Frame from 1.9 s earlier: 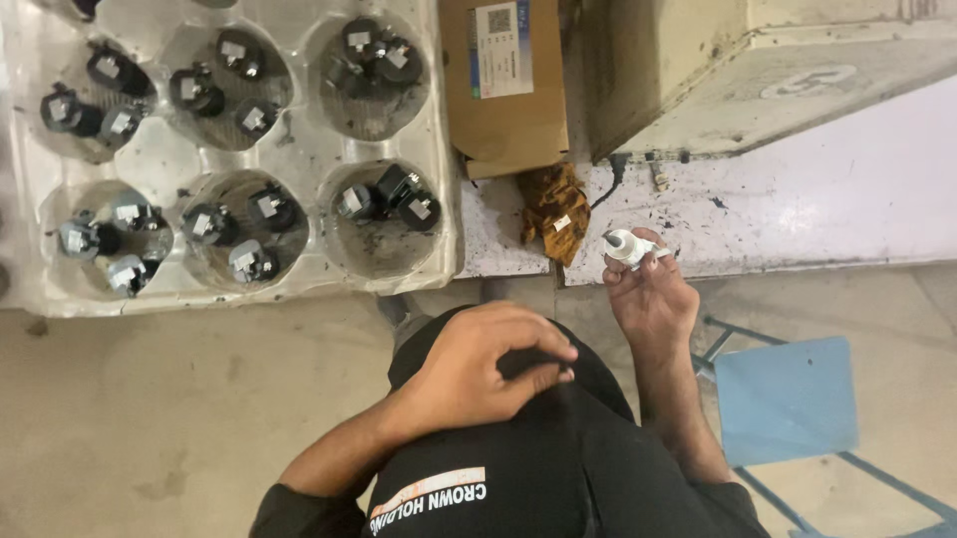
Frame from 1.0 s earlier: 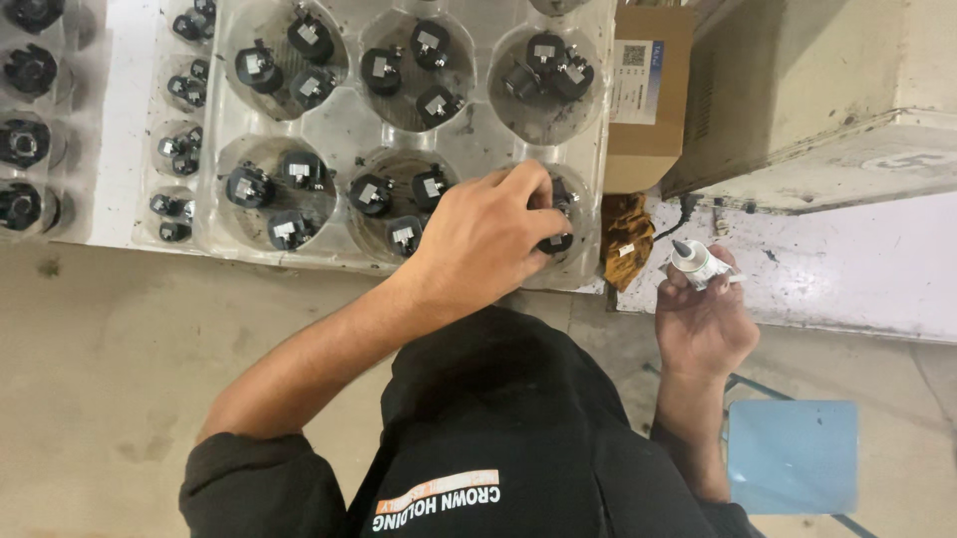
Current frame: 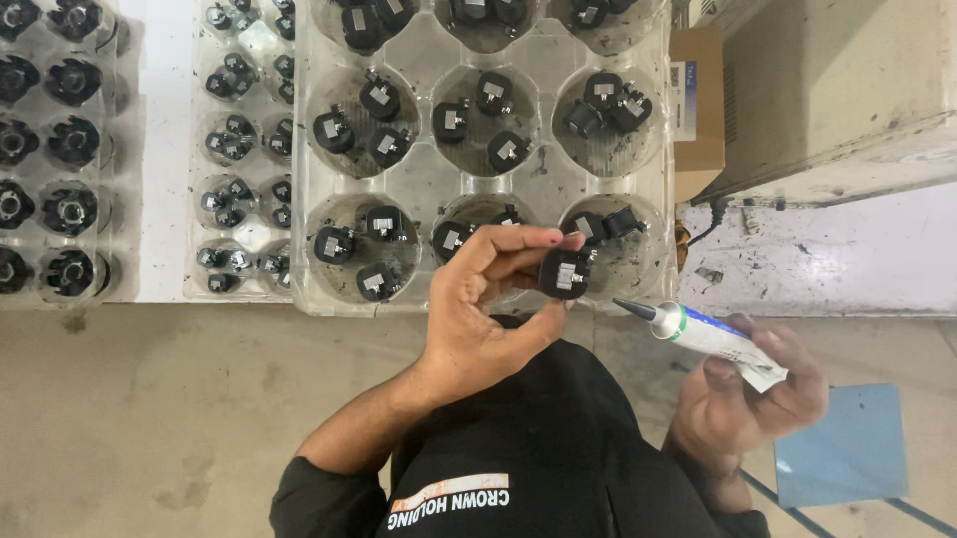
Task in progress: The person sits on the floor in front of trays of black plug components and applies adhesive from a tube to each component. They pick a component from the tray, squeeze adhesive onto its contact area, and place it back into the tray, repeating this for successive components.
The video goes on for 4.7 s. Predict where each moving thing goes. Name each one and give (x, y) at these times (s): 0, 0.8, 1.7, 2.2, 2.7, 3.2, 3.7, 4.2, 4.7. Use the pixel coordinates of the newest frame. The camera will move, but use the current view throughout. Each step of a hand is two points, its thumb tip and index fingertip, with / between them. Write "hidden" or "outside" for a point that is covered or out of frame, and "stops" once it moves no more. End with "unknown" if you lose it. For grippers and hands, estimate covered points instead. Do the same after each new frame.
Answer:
white adhesive tube: (706, 335) (634, 338) (623, 312) (615, 267) (620, 259) (621, 268) (647, 268) (764, 280) (829, 298)
black plug component: (565, 273) (525, 275) (516, 238) (514, 216) (531, 224) (525, 231) (523, 221) (535, 185) (504, 176)
left hand: (563, 304)/(551, 237) (515, 306)/(522, 242) (506, 270)/(510, 199) (503, 241)/(515, 184) (512, 243)/(535, 200) (505, 247)/(533, 207) (510, 236)/(527, 189) (523, 197)/(548, 159) (614, 249)/(609, 197)
right hand: (719, 357)/(777, 341) (630, 355)/(678, 352) (621, 332)/(674, 336) (620, 285)/(666, 280) (621, 273)/(666, 277) (624, 284)/(668, 287) (661, 285)/(694, 286) (779, 302)/(818, 304) (842, 326)/(879, 322)

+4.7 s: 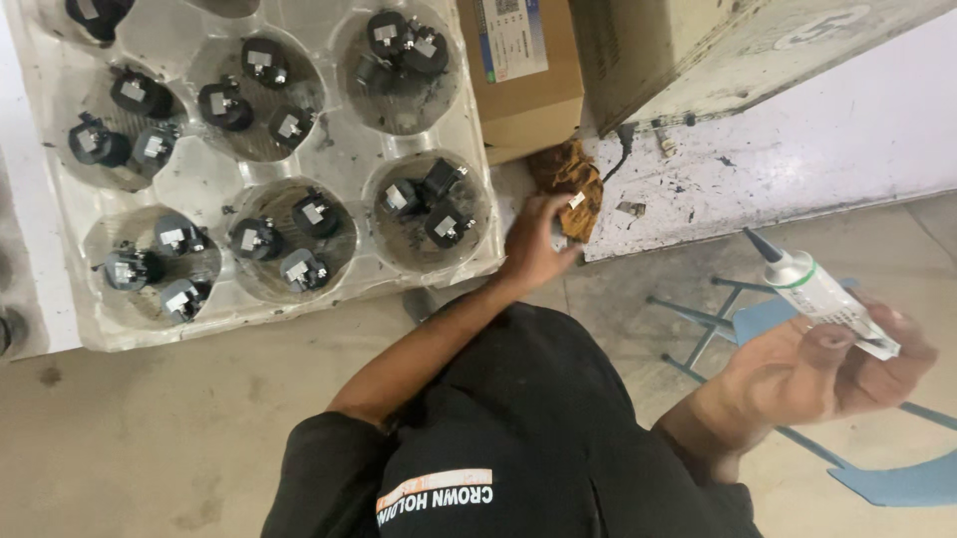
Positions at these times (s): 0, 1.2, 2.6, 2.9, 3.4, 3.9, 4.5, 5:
white adhesive tube: (822, 296) (771, 239) (721, 211) (748, 225) (753, 230) (731, 198) (698, 191) (683, 196)
stained orange rag: (571, 188) (572, 188) (557, 197) (576, 191) (575, 199) (570, 206) (527, 270) (527, 270)
black plug component: (399, 197) (399, 197) (399, 197) (399, 197) (399, 197) (399, 197) (399, 197) (380, 215)
left hand: (588, 245)/(572, 192) (555, 177)/(544, 183) (562, 311)/(598, 271) (576, 190)/(586, 170) (571, 190)/(569, 187) (599, 238)/(644, 209) (387, 214)/(400, 153) (397, 236)/(395, 212)
right hand: (841, 329)/(882, 317) (806, 262)/(828, 250) (764, 217)/(764, 203) (787, 237)/(797, 219) (790, 242)/(796, 226) (772, 206)/(778, 188) (742, 196)/(745, 178) (716, 212)/(721, 193)

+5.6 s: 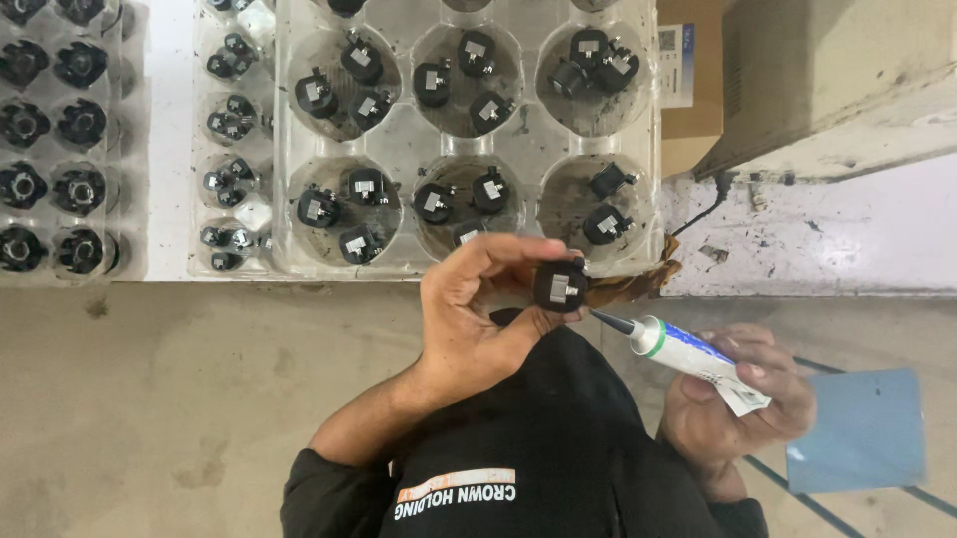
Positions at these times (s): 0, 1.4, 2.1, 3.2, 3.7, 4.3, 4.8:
white adhesive tube: (688, 354) (669, 378) (683, 389) (791, 367) (891, 343) (876, 351) (867, 324)
stained orange rag: (640, 281) (640, 281) (640, 281) (640, 281) (640, 281) (598, 262) (695, 198)
black plug component: (559, 285) (551, 295) (565, 331) (554, 239) (556, 206) stops
left hand: (565, 305)/(545, 261) (560, 326)/(564, 259) (563, 359)/(581, 296) (546, 271)/(559, 218) (566, 249)/(554, 209) (643, 262)/(640, 259) (701, 333)/(743, 300)
right hand: (698, 370)/(752, 363) (664, 414)/(711, 412) (695, 402)/(749, 423) (801, 391)/(855, 404) (906, 364)/(953, 379) (898, 374)/(941, 380) (888, 347)/(937, 351)

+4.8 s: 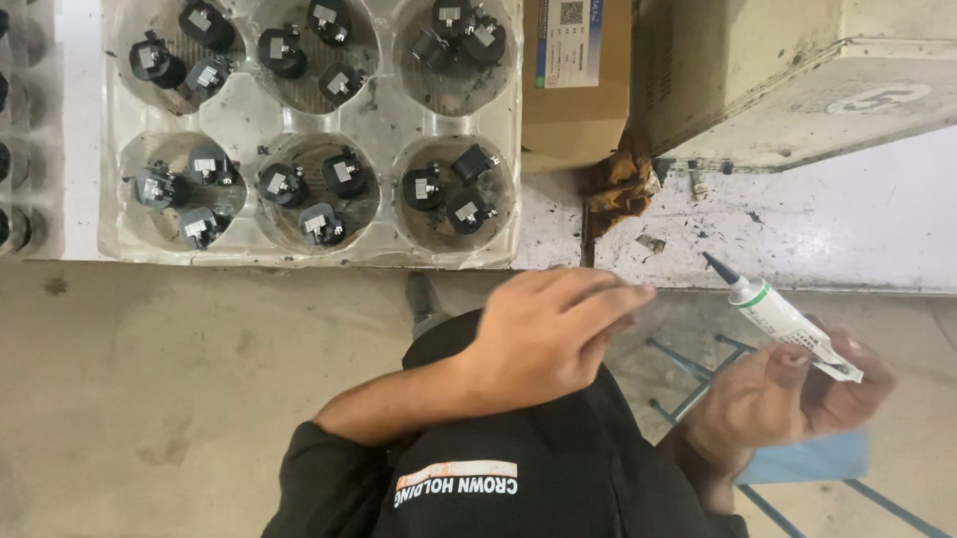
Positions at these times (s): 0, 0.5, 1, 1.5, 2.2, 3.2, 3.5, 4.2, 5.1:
white adhesive tube: (785, 320) (737, 286) (666, 292) (586, 339) (550, 349) (546, 348) (554, 345) (551, 349) (734, 398)
black plug component: (473, 163) (483, 153) (398, 246) (409, 279) (387, 273) (409, 282) (423, 303) (420, 299) (506, 159)
left hand: (612, 326)/(645, 293) (493, 158)/(478, 127) (413, 282)/(402, 196) (429, 299)/(419, 240) (416, 301)/(403, 232) (428, 311)/(427, 247) (418, 331)/(442, 266) (399, 326)/(434, 274) (520, 133)/(514, 131)
right hand: (802, 344)/(850, 349) (763, 309)/(803, 307) (663, 322)/(705, 304) (596, 335)/(651, 355) (554, 367)/(599, 382) (557, 363)/(613, 375) (569, 356)/(624, 374) (563, 354)/(616, 371) (739, 427)/(822, 437)

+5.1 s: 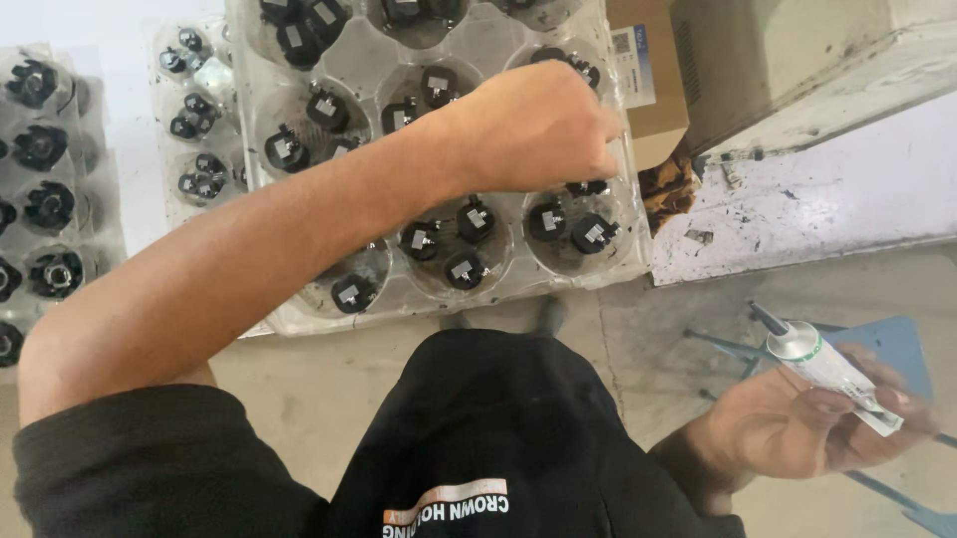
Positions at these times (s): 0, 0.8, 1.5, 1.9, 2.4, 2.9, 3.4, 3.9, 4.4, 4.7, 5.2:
white adhesive tube: (825, 368) (806, 338) (723, 313) (657, 344) (632, 353) (635, 356) (672, 361) (645, 350) (691, 342) (794, 338) (813, 336)
black plug component: (583, 73) (590, 75) (501, 275) (493, 297) (490, 298) (492, 292) (517, 314) (517, 311) (519, 309) (552, 168) (579, 116)
left hand: (568, 161)/(564, 160) (581, 98)/(572, 57) (518, 308)/(510, 244) (512, 312)/(497, 264) (511, 319)/(502, 259) (518, 317)/(500, 255) (531, 338)/(533, 272) (517, 339)/(529, 282) (532, 337)/(530, 267) (545, 204)/(553, 143) (563, 137)/(576, 95)
right hand: (842, 393)/(921, 388) (825, 359)/(872, 362) (723, 339)/(779, 328) (674, 342)/(733, 358) (640, 376)/(687, 372) (639, 387)/(691, 377) (686, 371)/(738, 386) (663, 353)/(713, 370) (704, 358)/(773, 358) (809, 357)/(867, 365) (828, 355)/(880, 366)

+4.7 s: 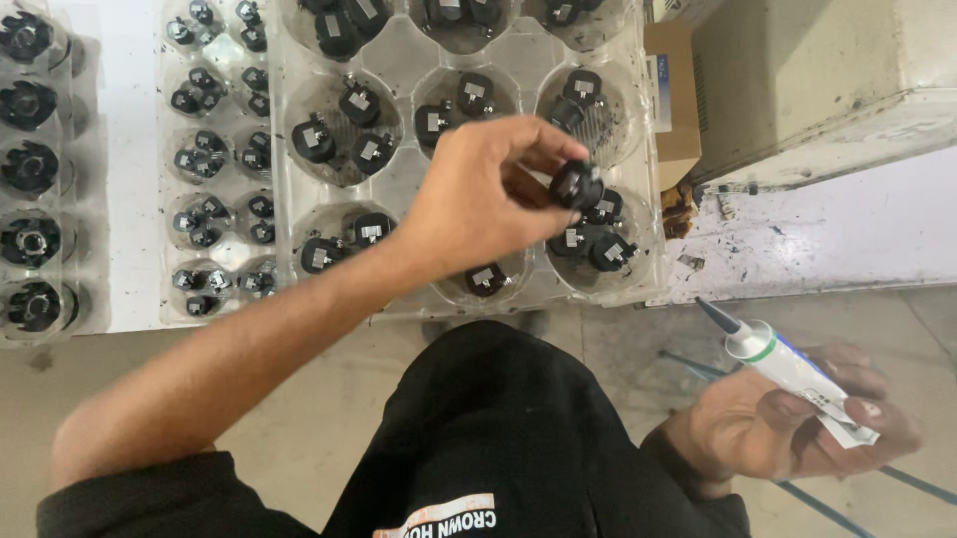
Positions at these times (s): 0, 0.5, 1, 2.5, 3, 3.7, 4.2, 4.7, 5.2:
white adhesive tube: (790, 369) (806, 368) (790, 324) (672, 364) (680, 361) (680, 356) (669, 362) (767, 337) (756, 332)
black plug component: (577, 185) (605, 138) stops
black plug component: (567, 114) (572, 110) (577, 106) (558, 286) (565, 299) (570, 313) (562, 315) (550, 142) (553, 143)
left hand: (563, 219)/(577, 161) (577, 155)/(594, 116) (566, 134)/(583, 66) (559, 310)/(560, 250) (569, 325)/(566, 259) (557, 337)/(573, 284) (541, 331)/(568, 289) (550, 175)/(532, 135) (554, 142)/(537, 109)
right hand: (805, 388)/(854, 399) (821, 387)/(864, 401) (804, 345)/(853, 348) (664, 410)/(723, 391) (695, 377)/(756, 392) (697, 360)/(746, 387) (688, 361)/(737, 382) (783, 363)/(836, 369) (773, 352)/(825, 365)

